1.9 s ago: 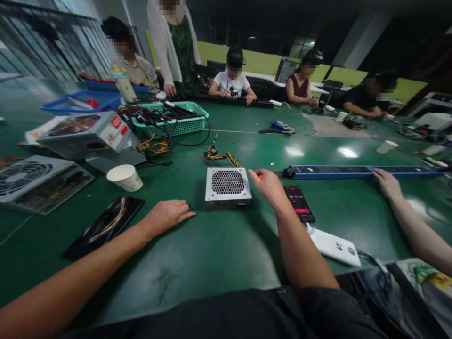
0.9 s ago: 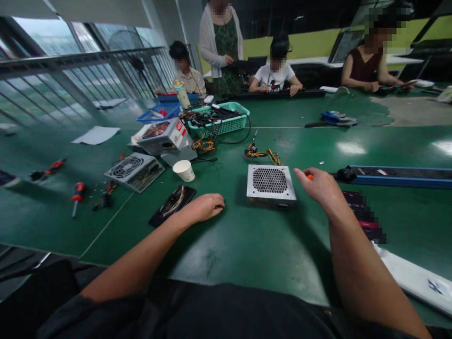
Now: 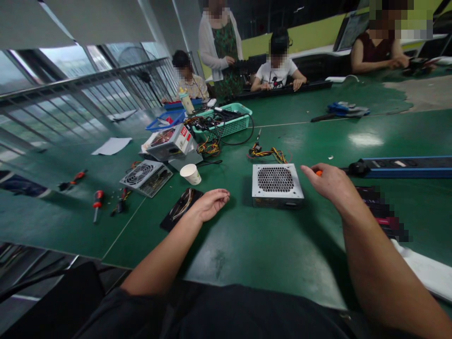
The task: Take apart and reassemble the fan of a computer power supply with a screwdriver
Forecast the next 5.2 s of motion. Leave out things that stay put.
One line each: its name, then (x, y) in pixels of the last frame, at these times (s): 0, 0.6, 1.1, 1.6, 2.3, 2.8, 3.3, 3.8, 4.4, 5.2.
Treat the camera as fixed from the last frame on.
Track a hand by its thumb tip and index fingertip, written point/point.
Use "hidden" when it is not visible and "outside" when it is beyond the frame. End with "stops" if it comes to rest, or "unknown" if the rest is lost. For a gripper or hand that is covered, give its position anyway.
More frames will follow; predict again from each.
orange-handled screwdriver: (319, 173) (309, 178) (296, 184) (310, 172) (306, 131) (297, 133) (296, 134) (295, 135) (285, 139) (284, 147)
left hand: (228, 196)/(227, 193) (227, 189)/(227, 183) (252, 156)/(255, 154) (266, 155)/(269, 152) (278, 163)/(281, 159) (280, 164)/(277, 162) (281, 165)/(279, 163) (280, 163)/(280, 163) (277, 165)/(278, 165) (275, 181)/(274, 183)
right hand: (302, 168)/(309, 173) (295, 174)/(298, 174) (282, 181)/(282, 178) (299, 172)/(298, 164) (308, 115)/(313, 107) (294, 132)/(299, 112) (292, 133)/(295, 115) (291, 134)/(293, 116) (284, 141)/(279, 120) (279, 148)/(277, 129)

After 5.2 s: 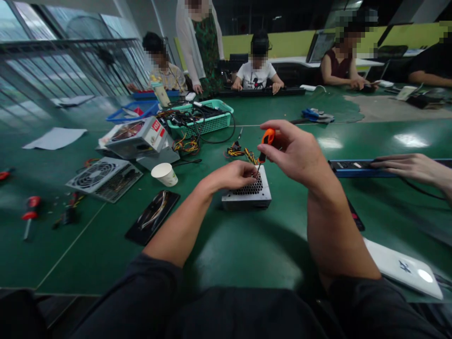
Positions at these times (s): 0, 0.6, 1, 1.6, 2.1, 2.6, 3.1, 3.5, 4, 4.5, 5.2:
orange-handled screwdriver: (265, 148) (261, 145) (249, 153) (247, 157) (241, 166) (237, 174) (256, 152) (252, 155) (249, 159) (250, 157) (257, 151)
left hand: (256, 182)/(255, 184) (214, 178)/(213, 177) (219, 181)/(223, 181) stops
right hand: (261, 149)/(258, 129) (255, 144)/(259, 141) (241, 156)/(245, 149) (241, 165)/(243, 155) (236, 173)/(236, 165) (232, 181)/(230, 174) (249, 157)/(254, 148) (245, 161)/(248, 152) (243, 167)/(244, 157) (244, 163)/(247, 154) (250, 154)/(254, 146)

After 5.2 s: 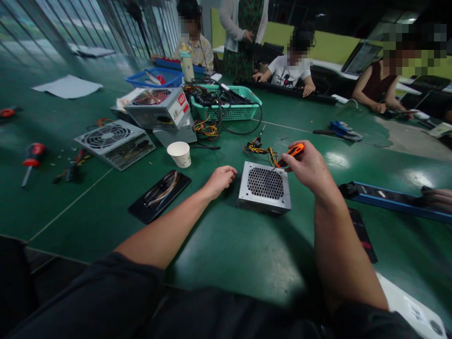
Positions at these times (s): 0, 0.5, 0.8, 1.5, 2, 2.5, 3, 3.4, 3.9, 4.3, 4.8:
orange-handled screwdriver: (290, 154) (290, 156) (293, 150) (263, 171) (254, 175) (253, 176) (255, 174) stops
right hand: (282, 155)/(288, 148) (282, 155)/(288, 146) (286, 152)/(296, 138) (256, 178)/(260, 161) (249, 184)/(245, 155) (249, 184)/(243, 159) (250, 184)/(248, 166) stops

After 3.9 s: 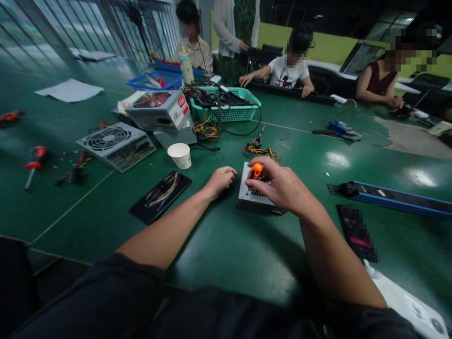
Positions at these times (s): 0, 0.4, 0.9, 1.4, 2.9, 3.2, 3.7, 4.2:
orange-handled screwdriver: (255, 174) (255, 173) (256, 174) (267, 170) (310, 196) (312, 207) (304, 185) (304, 184)
left hand: (234, 178)/(237, 175) (234, 178)/(237, 175) (234, 178)/(237, 175) (239, 189)/(243, 175) (254, 206)/(251, 164) stops
right hand: (248, 184)/(248, 166) (249, 184)/(249, 166) (250, 183)/(250, 166) (260, 179)/(262, 160) (308, 202)/(291, 197) (313, 209)/(293, 213) (299, 194)/(292, 185) (299, 194)/(293, 188)

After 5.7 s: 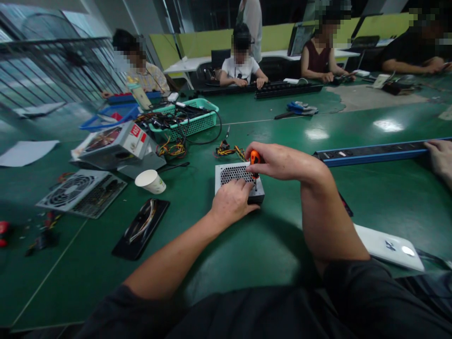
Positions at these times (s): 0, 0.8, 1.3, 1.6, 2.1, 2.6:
left hand: (257, 206)/(251, 187) (256, 206)/(251, 187) (255, 203)/(251, 187) (252, 207)/(252, 186) (239, 182)/(234, 177) (211, 168)/(214, 176)
right hand: (249, 169)/(247, 162) (250, 171)/(248, 165) (249, 172)/(248, 166) (252, 170)/(249, 164) (255, 165)/(255, 156) (252, 173)/(250, 167)

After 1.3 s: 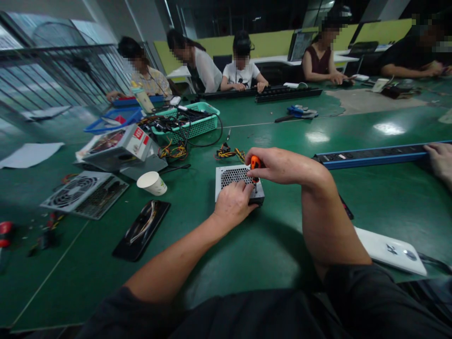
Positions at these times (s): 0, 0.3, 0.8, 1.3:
orange-handled screwdriver: (254, 168) (257, 166) (261, 161) (257, 168)
left hand: (255, 205)/(251, 189) (252, 209)/(252, 188) (239, 184)/(234, 179) (211, 170)/(214, 178)
right hand: (249, 174)/(248, 168) (251, 172)/(249, 166) (254, 167)/(254, 159) (251, 175)/(250, 169)

